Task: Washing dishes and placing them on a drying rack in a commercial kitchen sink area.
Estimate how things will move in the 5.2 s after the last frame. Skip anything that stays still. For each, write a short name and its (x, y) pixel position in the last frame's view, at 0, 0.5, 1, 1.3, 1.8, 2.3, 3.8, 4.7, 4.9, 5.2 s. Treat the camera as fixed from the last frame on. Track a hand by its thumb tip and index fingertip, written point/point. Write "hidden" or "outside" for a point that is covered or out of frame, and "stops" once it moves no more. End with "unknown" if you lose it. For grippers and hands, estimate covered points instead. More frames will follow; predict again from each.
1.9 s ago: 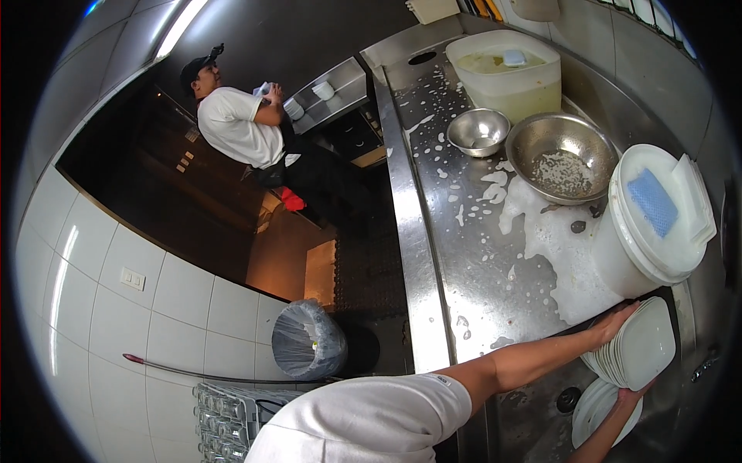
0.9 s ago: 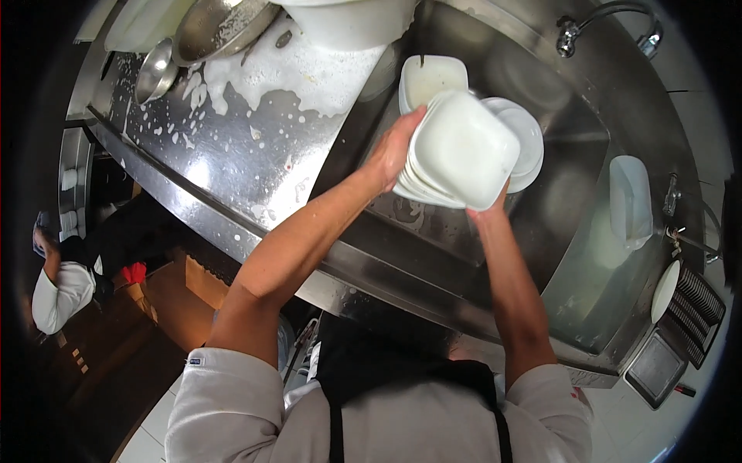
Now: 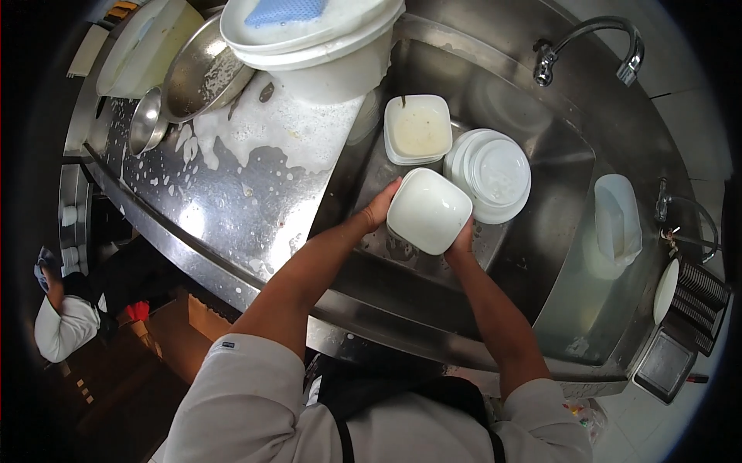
chrome gooseneck faucet: (586, 29) (586, 29) (586, 29) (586, 29) (586, 29) (571, 29) (576, 33) (560, 36) (564, 38) (574, 35)
left hand: (403, 175)/(418, 182) (413, 215)/(403, 183) (420, 226)/(404, 187) (425, 219)/(388, 177) (409, 248)/(385, 215) (469, 280)/(455, 241) (410, 250)/(392, 223) (395, 206)/(395, 190) (397, 209)/(392, 191) (428, 219)/(417, 190)
right hand: (472, 207)/(450, 197) (449, 203)/(457, 188) (465, 193)/(473, 177) (466, 196)/(483, 179) (520, 142)/(528, 140) (526, 42)/(523, 43) (559, 94)/(560, 90) (545, 62)/(540, 61) (552, 67)/(547, 70) (470, 184)/(473, 171)

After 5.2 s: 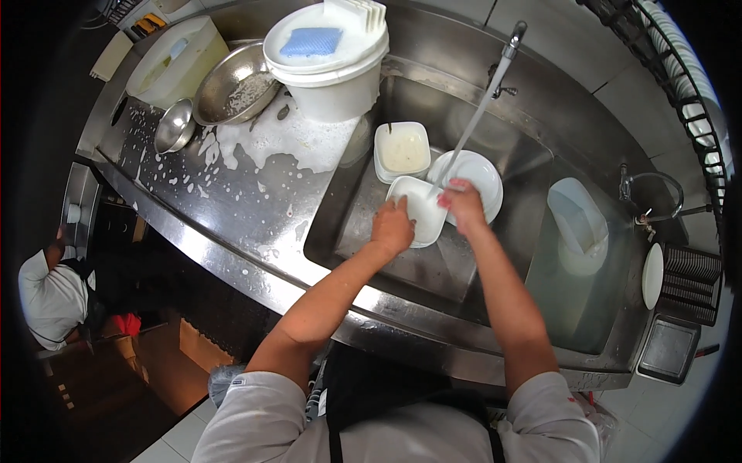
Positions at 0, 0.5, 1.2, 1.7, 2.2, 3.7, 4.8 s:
white square bowl: (417, 211) (412, 210) (417, 209) (415, 208) (415, 208) (408, 212) (346, 186)
blue and green sponge: (311, 42) (308, 42) (402, 102) (427, 225) (448, 227) (469, 225) (380, 185)
large steel bowl: (236, 86) (236, 86) (236, 86) (234, 85) (239, 63) stops
left hand: (412, 222)/(402, 198) (396, 234)/(393, 211) (401, 217)/(394, 198) (236, 125)/(237, 130) (293, 139)/(288, 130) (401, 233)/(405, 223) (327, 178)/(332, 166)
right hand: (447, 191)/(449, 182) (313, 43)/(305, 21) (378, 97)/(392, 89) (434, 205)/(427, 211) (456, 211)/(461, 213) (470, 218)/(475, 210) (388, 208)/(373, 181)

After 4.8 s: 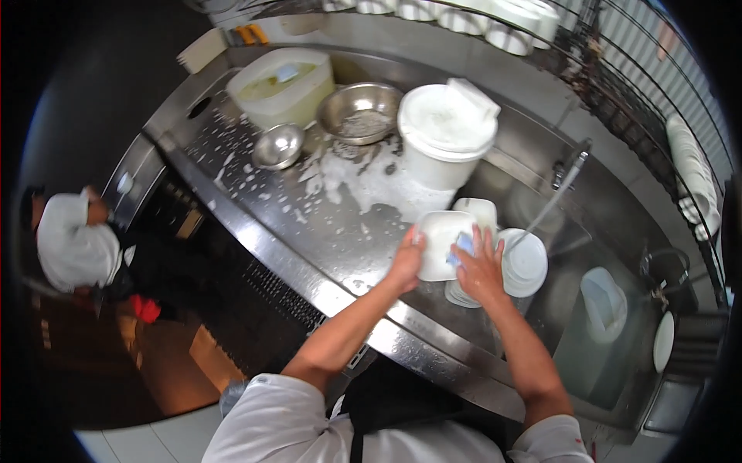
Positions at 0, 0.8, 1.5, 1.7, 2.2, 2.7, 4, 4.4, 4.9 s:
white square bowl: (445, 244) (393, 211) (335, 200) (335, 200) (335, 200) (335, 200) (335, 200) (335, 200) hidden
white square bowl: hidden hidden (479, 274) (475, 275) (474, 255) (445, 237) (335, 197) stops
white square bowl: hidden hidden hidden hidden hidden hidden hidden (476, 273) (475, 252)
blue and green sponge: (460, 249) (445, 239) (518, 302) (506, 301) (491, 245) (472, 242) (472, 265) (529, 302) (517, 293)
left hand: (426, 235)/(428, 225) (382, 226)/(375, 221) (461, 263)/(457, 249) (458, 256)/(467, 241) (456, 237)/(458, 229) (422, 217)/(427, 211) (316, 206)/(321, 227) (464, 269)/(448, 256) (463, 247)/(472, 231)
right hand: (466, 268)/(458, 244) (440, 243)/(443, 229) (516, 294)/(518, 293) (499, 298)/(502, 297) (485, 244)/(495, 237) (470, 255)/(471, 237) (465, 257)/(467, 258) (534, 294)/(528, 293) (515, 293)/(521, 288)

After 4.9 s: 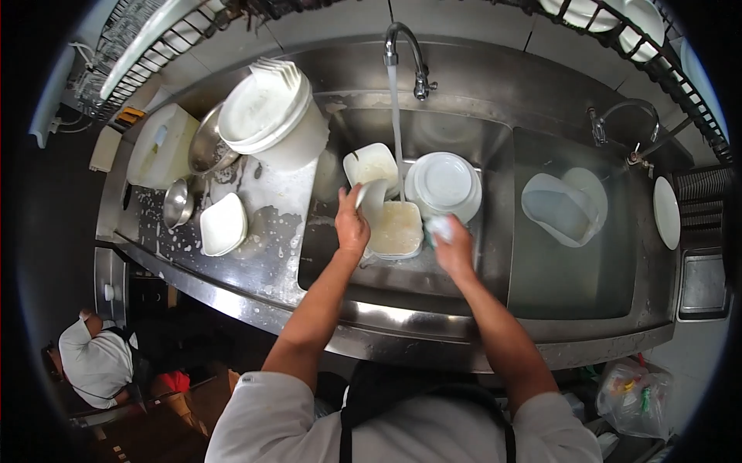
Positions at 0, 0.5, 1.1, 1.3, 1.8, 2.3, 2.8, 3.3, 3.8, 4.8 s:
white square bowl: (370, 206) (349, 194) (339, 206) (311, 196) (322, 184) (219, 228) (218, 221) stops
blue and green sponge: (437, 229) (339, 204) (320, 154) (331, 193) (329, 207) (326, 221) (269, 113) (300, 106) (442, 224) (433, 248)
left hand: (359, 206)/(359, 186) (320, 200)/(323, 188) (321, 196)/(328, 187) (307, 196)/(306, 201) (303, 199)/(306, 199) (238, 239)/(250, 235) (274, 224)/(287, 231) (385, 218)/(369, 209) (373, 211)/(371, 202) (379, 229)/(372, 216)
right hand: (435, 230)/(440, 222) (339, 233)/(327, 203) (329, 162)/(312, 152) (332, 210)/(324, 181) (354, 179)/(368, 160) (319, 220)/(327, 215) (268, 116)/(266, 105) (299, 110)/(308, 94) (439, 224)/(446, 219) (429, 245)/(436, 235)

